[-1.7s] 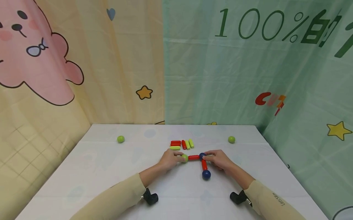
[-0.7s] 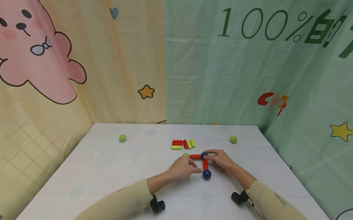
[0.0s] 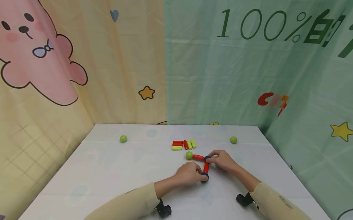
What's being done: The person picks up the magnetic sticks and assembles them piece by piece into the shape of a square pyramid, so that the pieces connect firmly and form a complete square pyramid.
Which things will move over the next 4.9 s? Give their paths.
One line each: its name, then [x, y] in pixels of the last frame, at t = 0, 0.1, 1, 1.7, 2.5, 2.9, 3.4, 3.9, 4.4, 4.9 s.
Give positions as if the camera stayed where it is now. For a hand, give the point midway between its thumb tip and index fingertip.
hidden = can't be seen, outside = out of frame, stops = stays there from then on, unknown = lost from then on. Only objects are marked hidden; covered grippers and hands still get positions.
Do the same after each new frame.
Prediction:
lime green magnetic stick: [193, 144] [193, 144] [193, 144] [193, 144] [193, 144] [193, 144] [193, 144] [194, 143] [196, 146] [198, 150]
left hand: [204, 181] [203, 181] [194, 173] [194, 173] [196, 169] [196, 153] [194, 145] [193, 145] [196, 147] [198, 152]
right hand: [206, 160] [208, 162] [214, 173] [206, 154] stops

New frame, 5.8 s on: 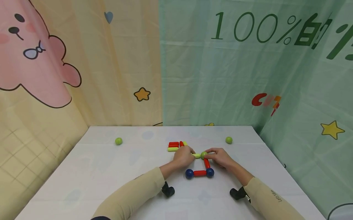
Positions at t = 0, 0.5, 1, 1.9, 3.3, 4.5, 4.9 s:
left hand: [193, 157] [194, 157] [195, 157] [184, 153] [131, 141] [114, 140] [117, 141]

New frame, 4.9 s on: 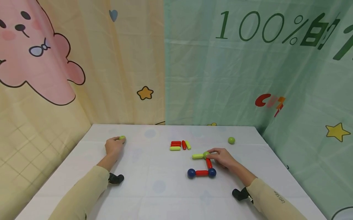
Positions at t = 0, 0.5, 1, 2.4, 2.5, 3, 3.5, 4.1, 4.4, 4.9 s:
green magnetic ball: [122, 139] [125, 140] [136, 141] [176, 156] [178, 156] [187, 157] stops
left hand: [120, 140] [123, 140] [134, 140] [175, 156] [178, 157] [187, 157] [189, 157] [189, 150] [187, 145] [187, 144]

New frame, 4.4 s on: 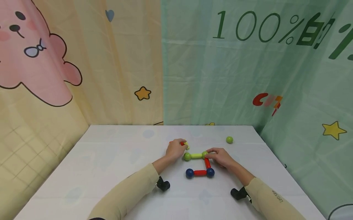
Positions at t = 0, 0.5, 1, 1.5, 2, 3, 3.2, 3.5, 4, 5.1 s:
lime green magnetic stick: [186, 145] [187, 144] [188, 144] [188, 144] [189, 146] [187, 144] [185, 146] [181, 150] [179, 158] [188, 163]
left hand: [186, 145] [185, 144] [186, 146] [184, 145] [185, 147] [184, 148] [182, 150] [177, 153] [176, 161] [188, 168]

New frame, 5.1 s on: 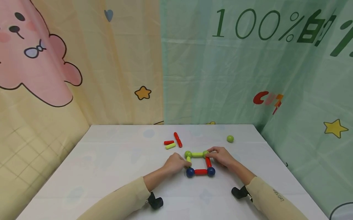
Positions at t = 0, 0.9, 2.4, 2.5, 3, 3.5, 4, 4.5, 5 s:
red magnetic stick: [176, 136] [176, 136] [188, 138] [191, 141] [191, 142] [192, 145] [196, 151] stops
left hand: [188, 168] [180, 146] [184, 145] [183, 146] [184, 147] [185, 147] [179, 150] [175, 154] [178, 152]

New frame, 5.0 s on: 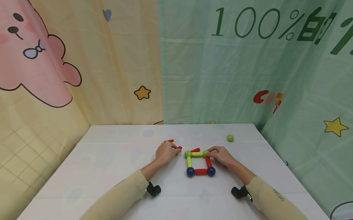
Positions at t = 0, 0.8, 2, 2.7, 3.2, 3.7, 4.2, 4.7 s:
magnetic stick and ball assembly: [201, 172] [201, 171] [201, 172] [193, 173] [187, 167] stops
lime green magnetic stick: [197, 154] [197, 154] [197, 154] [203, 159] stops
green magnetic ball: [188, 154] [188, 154] [188, 154] [195, 154] [200, 154] stops
lime green magnetic stick: [189, 162] [189, 162] [189, 162] [191, 160] [192, 156] stops
red magnetic stick: [179, 148] [184, 159] [191, 164] [186, 160] [185, 152] stops
red magnetic stick: [195, 150] [195, 150] [195, 150] [204, 152] [210, 157] [209, 155] stops
left hand: [178, 151] [184, 158] [190, 171] [184, 165] [182, 157] stops
right hand: [205, 154] [205, 154] [205, 154] [211, 165] [209, 172] [208, 162] [207, 159] [208, 154]

